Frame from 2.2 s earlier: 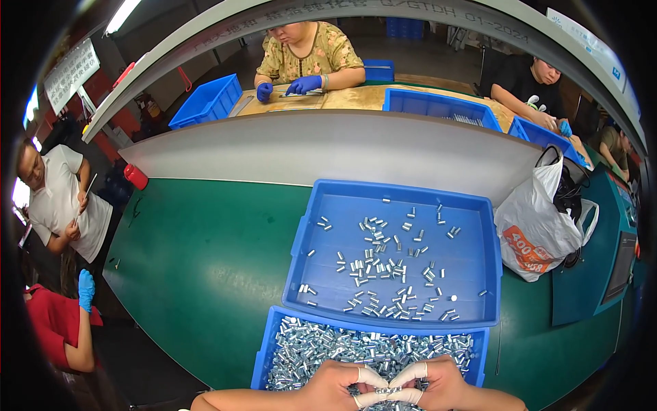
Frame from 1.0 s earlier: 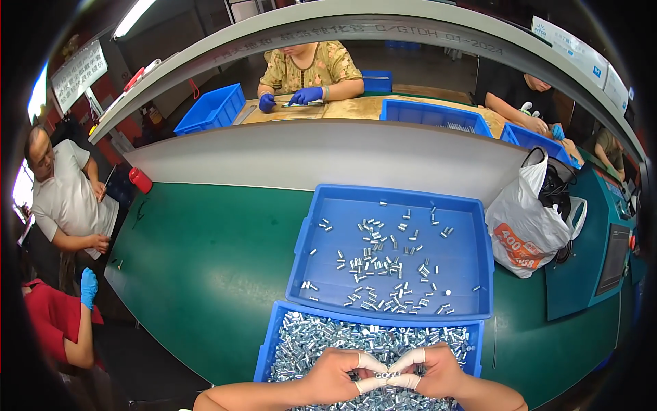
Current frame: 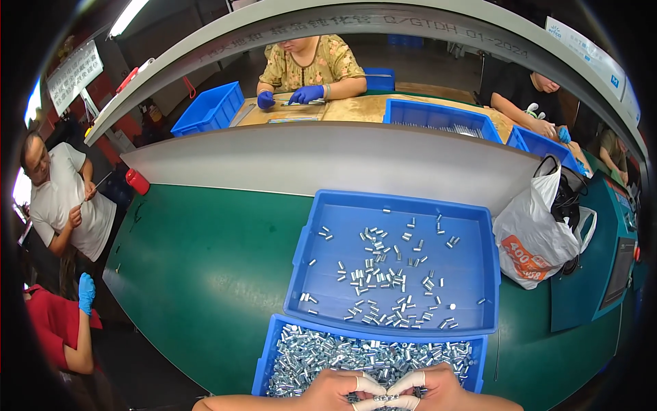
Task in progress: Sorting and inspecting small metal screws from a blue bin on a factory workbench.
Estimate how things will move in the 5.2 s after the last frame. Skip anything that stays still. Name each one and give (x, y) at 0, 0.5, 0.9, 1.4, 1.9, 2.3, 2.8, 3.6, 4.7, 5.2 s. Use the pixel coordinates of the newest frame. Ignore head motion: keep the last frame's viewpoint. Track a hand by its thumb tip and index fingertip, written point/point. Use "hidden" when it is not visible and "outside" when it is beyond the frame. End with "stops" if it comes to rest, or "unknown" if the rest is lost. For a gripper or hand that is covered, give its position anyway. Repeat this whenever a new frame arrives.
bunch of small silver screws: (386, 398) (385, 397) (383, 395) (384, 389) (399, 377) (396, 382) stops
right hand: (389, 400)/(392, 392) (389, 398)/(390, 391) (389, 399)/(388, 390) (389, 394)/(389, 385) (401, 382)/(403, 373) (398, 385)/(400, 378) (398, 391)/(402, 382) stops

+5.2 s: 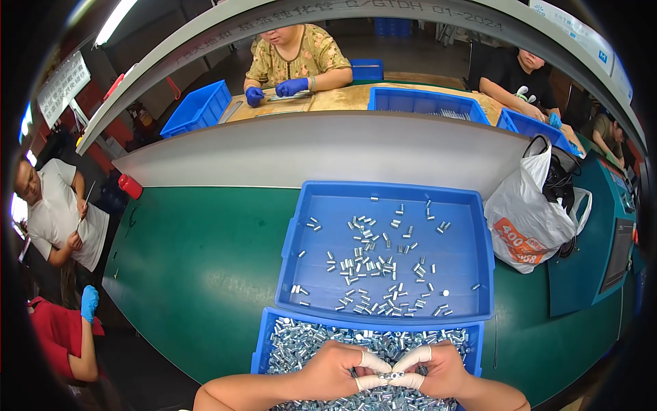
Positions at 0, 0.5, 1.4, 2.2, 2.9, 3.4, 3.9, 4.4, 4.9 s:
bunch of small silver screws: (391, 375) (390, 376) (389, 376) (390, 376) (397, 374) (397, 367) (380, 359) (378, 366) (381, 372)
left hand: (381, 380)/(386, 370) (382, 382)/(387, 371) (381, 383)/(385, 373) (382, 382)/(386, 372) (390, 381)/(393, 371) (390, 376)/(394, 363) (374, 370)/(378, 355) (370, 372)/(374, 360) (373, 376)/(377, 364)
right hand: (393, 380)/(397, 372) (394, 380)/(396, 371) (394, 382)/(395, 372) (394, 381)/(397, 372) (399, 377)/(401, 368) (400, 371)/(401, 361) (385, 365)/(382, 356) (385, 370)/(383, 360) (386, 374)/(387, 364)

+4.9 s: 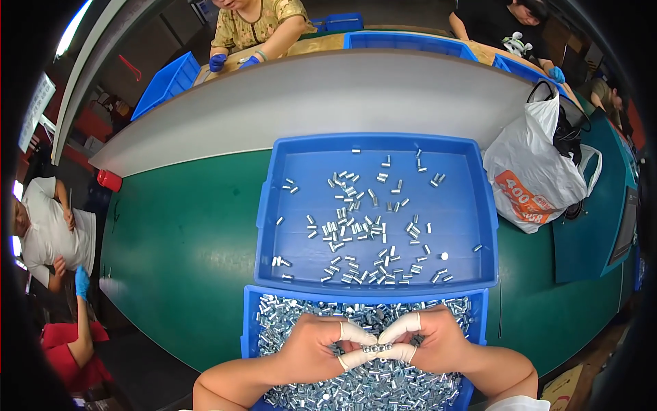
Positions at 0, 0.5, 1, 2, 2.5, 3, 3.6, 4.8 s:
bunch of small silver screws: (377, 348) (375, 343) (383, 350) (383, 354) (380, 350) (386, 315) hidden hidden
left hand: (368, 353)/(372, 340) (366, 354)/(368, 338) (376, 357)/(376, 341) (375, 359)/(375, 343) (374, 359)/(374, 342) (381, 327)/(382, 306) (359, 332)/(360, 309) (352, 329)/(357, 318)

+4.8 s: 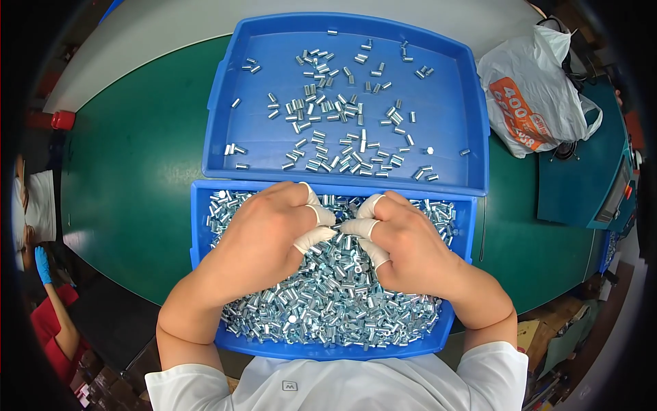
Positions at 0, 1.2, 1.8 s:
right hand: (371, 246)/(351, 230) (364, 237)/(346, 228) (369, 233)/(353, 227)

